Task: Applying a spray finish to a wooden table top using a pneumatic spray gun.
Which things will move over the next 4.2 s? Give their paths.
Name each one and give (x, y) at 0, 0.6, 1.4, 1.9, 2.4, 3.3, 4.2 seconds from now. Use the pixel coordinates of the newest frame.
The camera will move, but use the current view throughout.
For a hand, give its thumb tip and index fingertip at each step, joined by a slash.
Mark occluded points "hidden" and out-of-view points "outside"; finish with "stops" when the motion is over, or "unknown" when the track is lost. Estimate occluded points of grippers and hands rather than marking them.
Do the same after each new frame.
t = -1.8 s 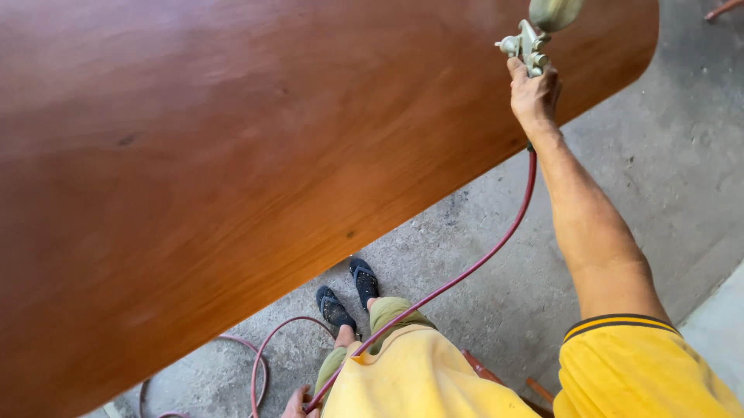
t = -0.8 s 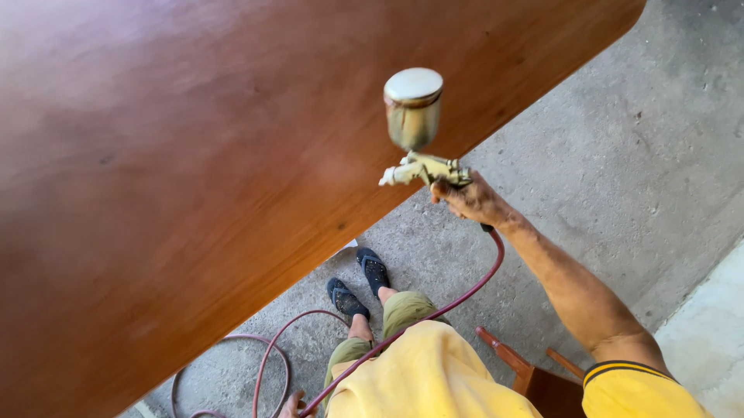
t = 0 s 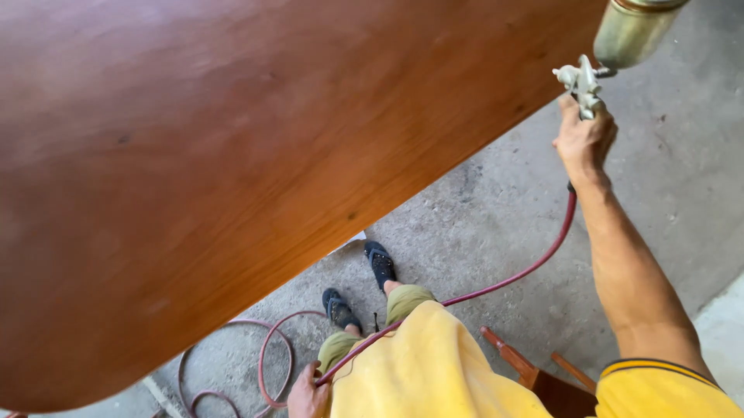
metal spray gun with paint cup: (589, 77) (410, 200) (401, 249) (533, 185) (449, 271) (104, 408) outside
red air hose: (366, 343) (313, 397) outside outside outside outside outside
left hand: (328, 379)/(316, 363) outside/(259, 417) outside outside outside outside outside
right hand: (558, 98)/(565, 110) (401, 227)/(412, 232) (392, 281)/(394, 271) (513, 210)/(513, 216) (437, 292)/(440, 284) outside/(130, 404) outside

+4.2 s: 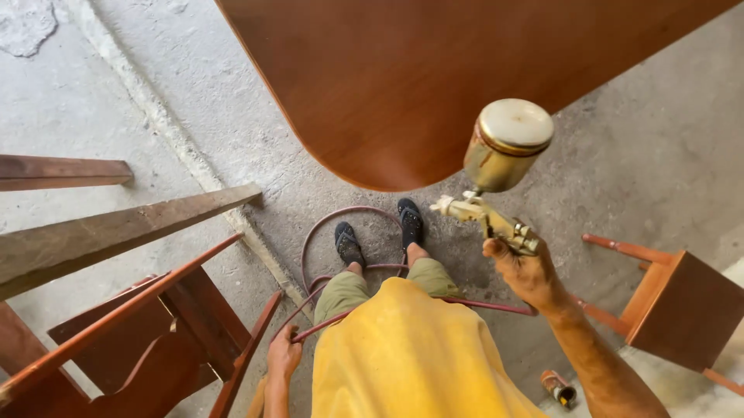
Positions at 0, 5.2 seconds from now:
metal spray gun with paint cup: (482, 207) outside
right hand: (490, 245)/(491, 251) outside

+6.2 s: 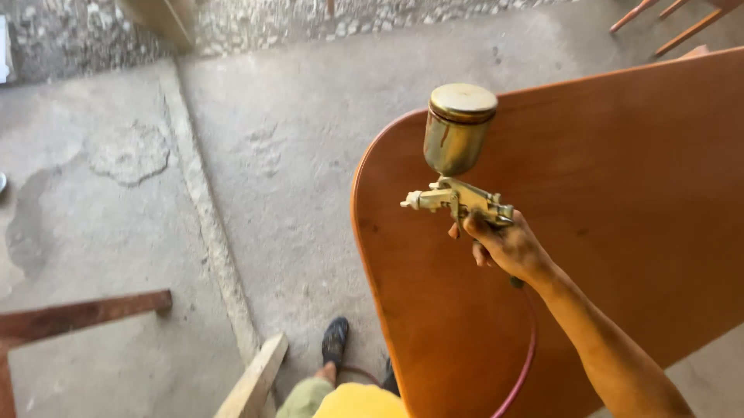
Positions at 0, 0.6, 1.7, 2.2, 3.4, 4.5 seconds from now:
metal spray gun with paint cup: (453, 188) (487, 297) (500, 202) (532, 301) outside outside
red air hose: (531, 354) outside outside outside outside outside
left hand: (313, 417)/(309, 412) outside outside outside outside outside
right hand: (468, 218)/(453, 211) (496, 337)/(493, 325) (496, 236)/(507, 250) (512, 335)/(504, 305) outside outside

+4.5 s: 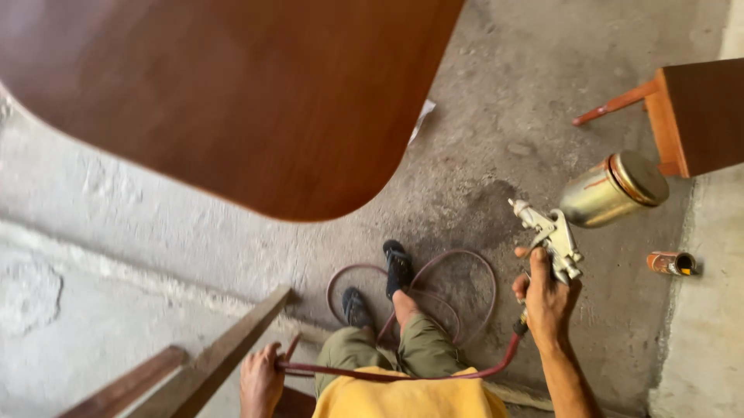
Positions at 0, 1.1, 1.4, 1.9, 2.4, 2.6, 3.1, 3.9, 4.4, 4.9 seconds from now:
metal spray gun with paint cup: (559, 230) outside outside outside outside outside outside outside outside outside
red air hose: (355, 374) (456, 244) (498, 154) (495, 139) (503, 108) (523, 61) outside outside outside outside
left hand: (283, 357)/(278, 345) (408, 266)/(394, 257) (459, 171)/(445, 164) (462, 144)/(452, 135) (468, 111)/(455, 105) (497, 69)/(480, 67) outside outside outside outside
right hand: (540, 252)/(532, 248) outside outside outside outside outside outside outside outside outside

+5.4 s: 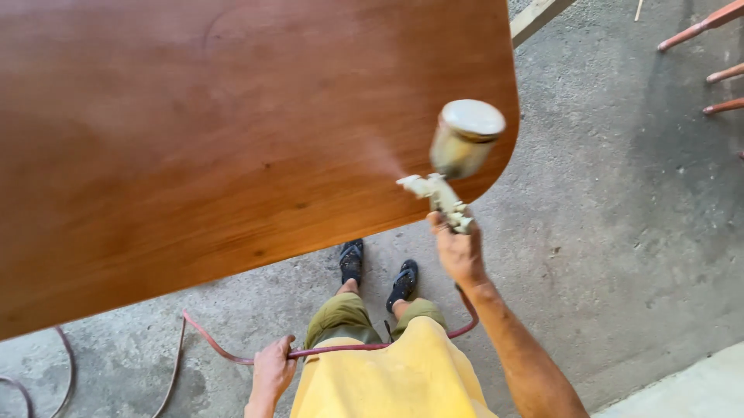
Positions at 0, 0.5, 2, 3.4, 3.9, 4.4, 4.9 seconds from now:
metal spray gun with paint cup: (442, 187) (643, 150) outside outside (595, 68) (493, 99) (373, 120)
red air hose: (343, 347) (413, 328) (602, 209) (635, 213) (658, 162) (630, 138) (609, 121)
left hand: (292, 353)/(292, 338) (369, 342)/(367, 328) (598, 236)/(583, 224) (627, 233)/(614, 230) (647, 185)/(632, 190) (620, 173)/(605, 179) (608, 152)/(595, 161)
right hand: (436, 213)/(435, 213) (623, 169)/(616, 177) outside (677, 11)/(660, 4) (630, 51)/(606, 51) (520, 84)/(508, 65) (398, 109)/(381, 95)

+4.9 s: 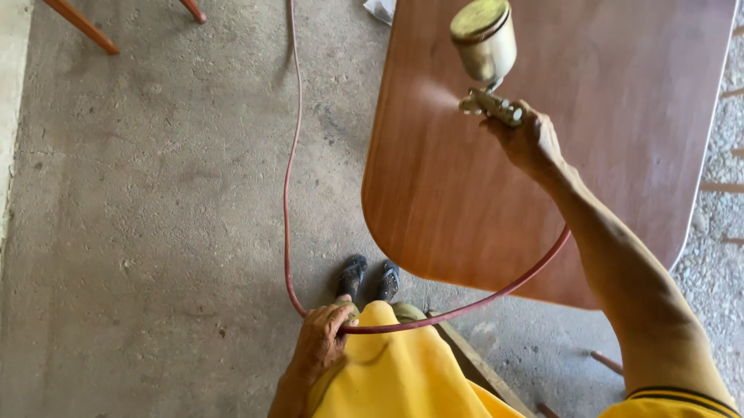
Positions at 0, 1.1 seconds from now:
metal spray gun with paint cup: (488, 99) (427, 117)
right hand: (487, 124)/(502, 116) (439, 139)/(437, 123)

